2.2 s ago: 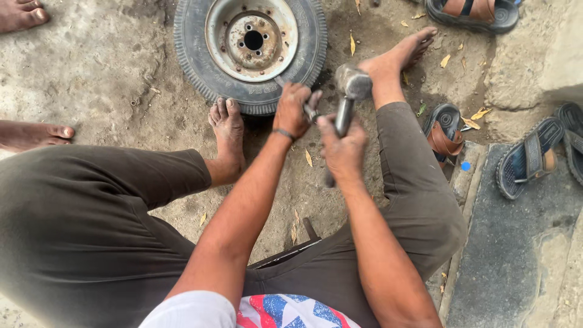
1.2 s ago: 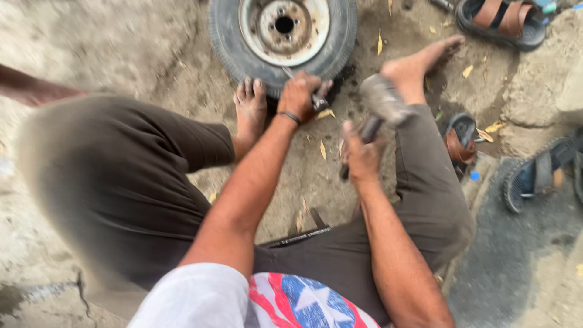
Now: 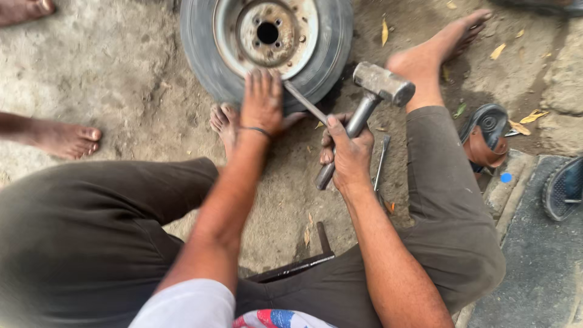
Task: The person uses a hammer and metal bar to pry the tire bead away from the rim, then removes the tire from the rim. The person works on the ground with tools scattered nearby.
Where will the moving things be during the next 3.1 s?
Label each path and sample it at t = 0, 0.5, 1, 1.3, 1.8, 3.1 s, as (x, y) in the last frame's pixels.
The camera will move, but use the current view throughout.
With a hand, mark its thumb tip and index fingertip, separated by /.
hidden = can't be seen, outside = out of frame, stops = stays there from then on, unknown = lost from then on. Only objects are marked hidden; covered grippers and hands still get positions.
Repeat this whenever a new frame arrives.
steel hammer: (365, 109) (383, 123) (368, 164) (351, 163) (330, 151) (373, 135)
metal pry bar: (312, 108) (326, 104) (311, 115) (295, 109) (276, 104) (308, 122)
left hand: (306, 113)/(278, 65) (353, 108)/(345, 108) (339, 103)/(328, 113) (320, 97)/(309, 109) (297, 95)/(295, 100) (328, 127)/(323, 125)
right hand: (330, 119)/(334, 121) (354, 131)/(355, 127) (340, 158)/(354, 170) (328, 164)/(338, 156) (315, 160)/(324, 163) (342, 146)/(348, 152)

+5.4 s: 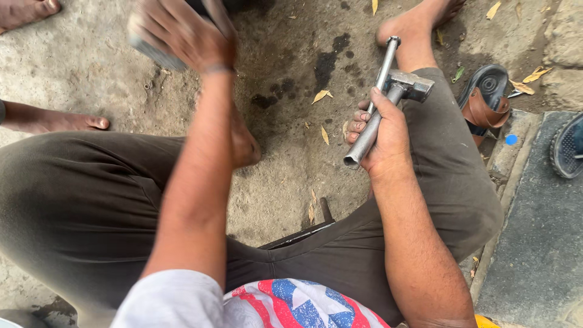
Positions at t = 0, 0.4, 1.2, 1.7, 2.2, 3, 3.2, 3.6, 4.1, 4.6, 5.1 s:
small wheel with tire and metal rim: (182, 23) (239, 17) (234, 1) stops
steel hammer: (387, 108) (393, 101) (416, 99) (425, 99) (455, 102) (522, 109) (468, 98) (378, 81) (453, 81) (551, 82) (352, 112)
metal pry bar: (383, 75) (387, 67) (314, 70) (317, 38) (316, 36) (315, 43) (318, 45) (308, 39) (309, 51) (314, 57) (306, 63)
left hand: (232, 5)/outside (301, 118)/(278, 66) (351, 83)/(334, 80) (336, 20)/(327, 36) (331, 37)/(332, 36) (338, 53)/(338, 51) (339, 52)/(340, 54) (331, 54)/(330, 55) (336, 47)/(334, 47) (331, 63)/(331, 63) (326, 64)/(327, 66)
right hand: (376, 89)/(366, 105) (375, 89)/(366, 103) (390, 97)/(384, 100) (365, 88)/(368, 97) (387, 75)/(380, 92) (408, 59)/(409, 72) outside (357, 83)/(361, 96) outside/(414, 3) (425, 54)/(429, 64) (336, 105)/(341, 114)

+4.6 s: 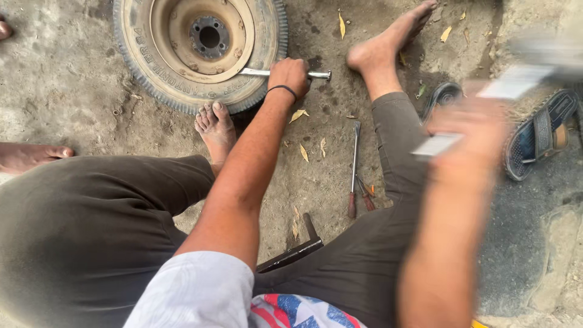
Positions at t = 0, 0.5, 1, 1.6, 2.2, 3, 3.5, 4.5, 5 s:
small wheel with tire and metal rim: (203, 35) (203, 35) (203, 35) (190, 38) (193, 38) (193, 38) (199, 35) (192, 23) (192, 23)
steel hammer: (506, 89) (330, 128) (511, 144) (421, 143) (486, 141) (551, 139) (430, 111) (321, 83) outside
metal pry bar: (285, 74) (278, 81) (275, 91) (265, 107) (284, 58) (273, 87) (269, 93) (259, 62) (276, 81)
left hand: (302, 78)/(302, 78) (298, 80)/(299, 81) (294, 96)/(296, 97) (257, 107)/(227, 65) (320, 61)/(315, 55) (300, 91)/(303, 90) (258, 102)/(233, 63) (290, 61)/(294, 58) (300, 96)/(304, 93)
right hand: (391, 70)/(396, 77) (313, 122)/(320, 130) (413, 97)/(412, 115) (380, 148)/(388, 151) (373, 8)/(381, 12) (336, 87)/(343, 93) (389, 127)/(394, 136) (309, 99)/(315, 106) (377, 43)/(380, 46)

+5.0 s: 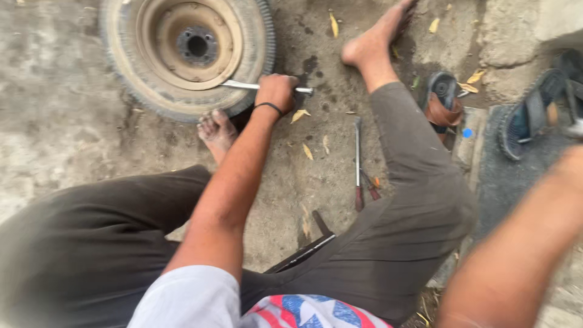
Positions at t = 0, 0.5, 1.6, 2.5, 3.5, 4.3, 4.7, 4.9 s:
small wheel with tire and metal rim: (189, 43) (183, 59) (185, 49) (182, 52) stops
steel hammer: (576, 130) (376, 112) (331, 117) (357, 112) (313, 116) (315, 135) (412, 103) (559, 171)
metal pry bar: (267, 87) (258, 111) (263, 85) (257, 95) (251, 86) (245, 93) (266, 72) (261, 48)
left hand: (291, 101)/(295, 98) (245, 113)/(229, 80) (286, 82)/(289, 81) (251, 103)/(234, 73) (279, 78)/(280, 75) (263, 94)/(270, 84) (263, 86)/(221, 66) (278, 48)/(260, 14)
right hand: (362, 45)/(365, 48) (339, 143)/(348, 142) (321, 116)/(325, 121) (339, 124)/(345, 133) (300, 111)/(309, 117) (299, 139)/(305, 143) (412, 106)/(396, 113) (401, 8)/(396, 20)

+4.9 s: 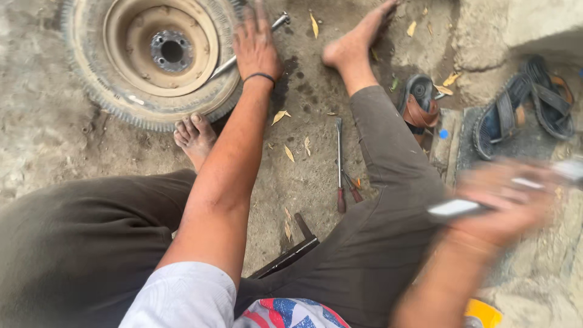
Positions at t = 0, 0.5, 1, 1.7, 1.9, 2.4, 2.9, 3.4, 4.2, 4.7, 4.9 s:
small wheel with tire and metal rim: (162, 46) (174, 44) (174, 44) (172, 61) (180, 49) (213, 38) stops
steel hammer: (533, 184) (308, 100) (539, 151) (406, 142) (431, 132) (547, 147) (421, 117) (302, 138) (556, 194) (327, 138) (418, 108)
metal pry bar: (248, 48) (248, 77) (254, 89) (241, 117) (261, 87) (260, 92) (248, 99) (235, 95) (292, 60) (268, 93) (270, 94)
left hand: (265, 50)/(248, 14) (278, 75)/(272, 74) (274, 97)/(274, 96) (237, 121)/(202, 84) (250, 100)/(220, 68) (275, 95)/(276, 92) (273, 104)/(274, 105) (254, 106)/(261, 100) (314, 66)/(308, 48) (300, 95)/(300, 93) (297, 105)/(295, 104)
right hand: (392, 20)/(386, 31) (284, 128)/(293, 129) (388, 23)/(389, 36) (378, 151)/(384, 156) (395, 133)/(403, 138) (323, 51)/(329, 55) (400, 117)/(399, 132) (286, 138)/(292, 145) (404, 35)/(407, 51) (322, 121)/(327, 128) (400, 110)/(402, 118)

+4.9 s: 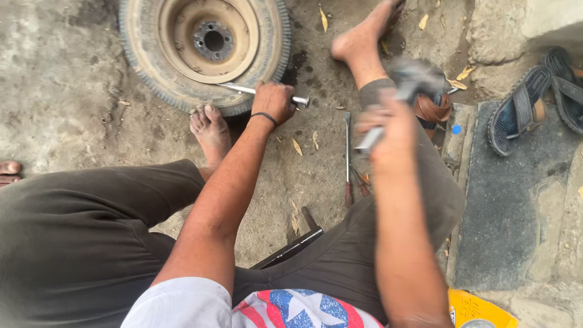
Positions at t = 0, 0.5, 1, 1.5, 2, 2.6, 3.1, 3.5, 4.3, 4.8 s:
small wheel with tire and metal rim: (208, 38) (208, 38) (195, 57) (181, 33) (181, 33) (181, 33) (177, 58) (191, 44) stops
steel hammer: (403, 96) (319, 134) (339, 129) (362, 101) (385, 73) (290, 119) (362, 127) (513, 167) (506, 132) (304, 124)
metal pry bar: (264, 94) (254, 100) (263, 101) (268, 56) (256, 71) (250, 80) (246, 100) (269, 47) (265, 87) (248, 95)
left hand: (290, 103)/(289, 103) (270, 106)/(274, 92) (256, 117)/(220, 83) (285, 51)/(274, 48) (272, 73)/(269, 71) (266, 80)/(269, 75) (243, 111)/(205, 78) (298, 48)/(287, 42) (285, 94)/(285, 93) (255, 104)/(264, 86)
right hand: (385, 99)/(388, 107) (306, 131)/(312, 141) (327, 135)/(329, 141) outside/(384, 9) (385, 68)/(377, 74) (281, 121)/(288, 126) (348, 131)/(354, 139) (343, 14)/(352, 18) (455, 36)/(454, 48) (289, 127)/(296, 135)

